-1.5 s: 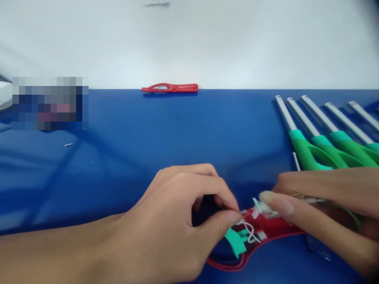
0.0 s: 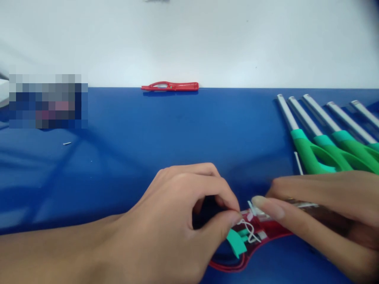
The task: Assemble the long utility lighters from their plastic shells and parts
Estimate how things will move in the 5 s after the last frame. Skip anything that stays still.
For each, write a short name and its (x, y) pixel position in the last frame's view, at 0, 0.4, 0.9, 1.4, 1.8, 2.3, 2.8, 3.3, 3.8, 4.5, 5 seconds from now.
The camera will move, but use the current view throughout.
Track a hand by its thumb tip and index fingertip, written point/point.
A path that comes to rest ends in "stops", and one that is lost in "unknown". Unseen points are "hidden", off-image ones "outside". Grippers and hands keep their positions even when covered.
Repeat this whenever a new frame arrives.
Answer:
open red lighter body with green trigger and metal nozzle: (236, 238) (236, 240) (236, 242) (235, 244) (235, 244) (236, 246) (238, 246) (237, 244) (235, 244) (233, 245) (233, 246)
clear lighter fuel tank: (296, 207) (295, 208) (294, 209) (292, 210) (290, 210) (287, 211) (294, 214) (290, 218) (289, 215) (285, 214) (281, 216)
left hand: (226, 209)/(236, 233) (221, 210)/(231, 236) (220, 211)/(230, 236) (218, 212)/(230, 236) (219, 215)/(230, 240) (245, 211)/(243, 211) (226, 214)/(233, 233) (232, 210)/(233, 234) (232, 210)/(232, 234) (231, 213)/(232, 239) (228, 210)/(230, 235)
right hand: (258, 199)/(299, 238) (257, 201)/(298, 236) (254, 206)/(299, 239) (254, 209)/(298, 240) (256, 235)/(279, 237) (259, 263)/(268, 235) (260, 260)/(265, 228) (262, 273)/(263, 231) (261, 214)/(253, 215) (261, 238)/(261, 230) (252, 215)/(252, 227)

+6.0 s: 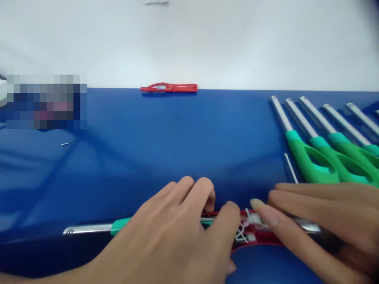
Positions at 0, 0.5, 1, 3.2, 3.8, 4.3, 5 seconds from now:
open red lighter body with green trigger and metal nozzle: (208, 222) (207, 223) (210, 223) (221, 230) (217, 229) (216, 228) (206, 221)
clear lighter fuel tank: (290, 222) (284, 227) (279, 211) (276, 212) (273, 213) stops
left hand: (216, 232)/(223, 224) (220, 236)/(225, 219) (213, 238)/(228, 207) unknown
right hand: (251, 238)/(252, 219) (260, 217)/(255, 215) (263, 210)/(257, 211) (274, 208)/(257, 209) (266, 233)/(257, 212) (271, 234)/(265, 210) (274, 244)/(267, 214)

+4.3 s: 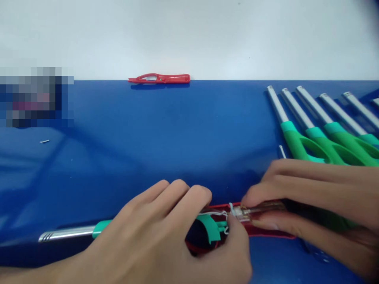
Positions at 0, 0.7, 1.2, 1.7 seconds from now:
open red lighter body with green trigger and metal nozzle: (208, 226) (199, 219) (199, 218) (214, 226)
left hand: (183, 226)/(222, 233) (206, 220)/(226, 213) (195, 228)/(229, 201) (230, 223)/(232, 194)
right hand: (264, 230)/(259, 205) (267, 239)/(261, 209) (259, 217)/(247, 213) (281, 225)/(272, 208)

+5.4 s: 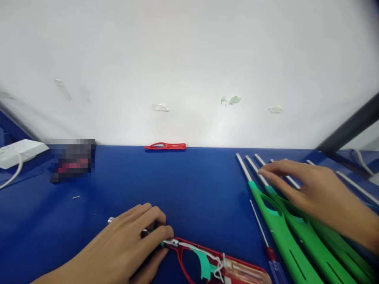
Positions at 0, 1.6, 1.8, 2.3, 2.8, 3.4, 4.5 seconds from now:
open red lighter body with green trigger and metal nozzle: (201, 259) (184, 241) stops
red plastic cover shell: (166, 147) (218, 215) (209, 238) (205, 243) (205, 241) (196, 241) (196, 242)
left hand: (150, 233)/(171, 234) (146, 234)/(158, 235) (149, 233)/(161, 230) (150, 234)/(161, 229) (151, 235)/(161, 232) stops

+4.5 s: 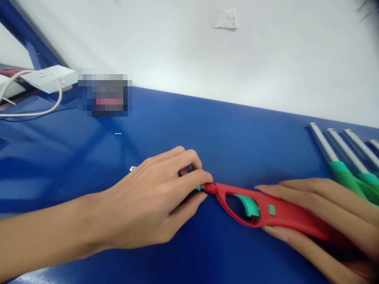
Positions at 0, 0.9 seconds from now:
right hand: (275, 225)/(262, 196) (274, 224)/(271, 195)

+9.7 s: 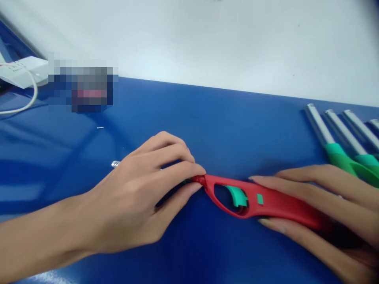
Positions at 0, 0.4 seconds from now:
right hand: (266, 223)/(262, 184) (270, 214)/(257, 180)

